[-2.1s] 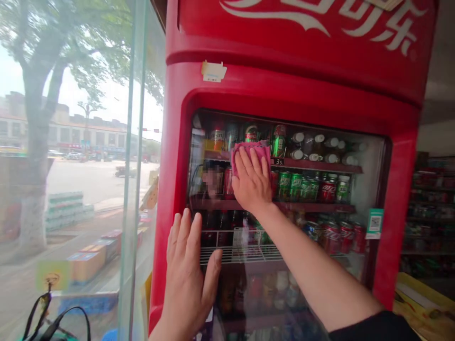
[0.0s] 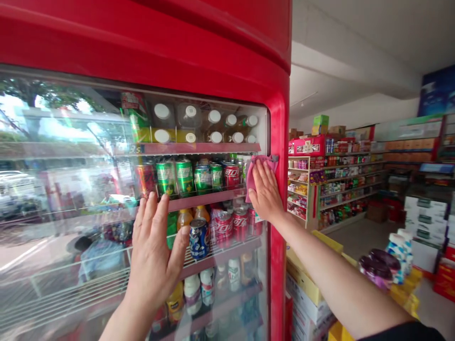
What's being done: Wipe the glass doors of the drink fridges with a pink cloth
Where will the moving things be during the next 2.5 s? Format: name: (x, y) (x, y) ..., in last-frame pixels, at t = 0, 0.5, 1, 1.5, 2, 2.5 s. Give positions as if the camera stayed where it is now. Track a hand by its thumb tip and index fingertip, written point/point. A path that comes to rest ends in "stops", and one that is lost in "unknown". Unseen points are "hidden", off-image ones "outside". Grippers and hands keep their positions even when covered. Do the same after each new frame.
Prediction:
pink cloth: (261, 174) (208, 196) (226, 202) (99, 225) outside outside
left hand: (186, 228)/(167, 195) (183, 233)/(162, 201) (80, 286)/(32, 254) outside outside unknown
right hand: (253, 189)/(254, 163) (190, 217)/(198, 189) (203, 218)/(219, 193) (64, 258)/(69, 218) outside outside

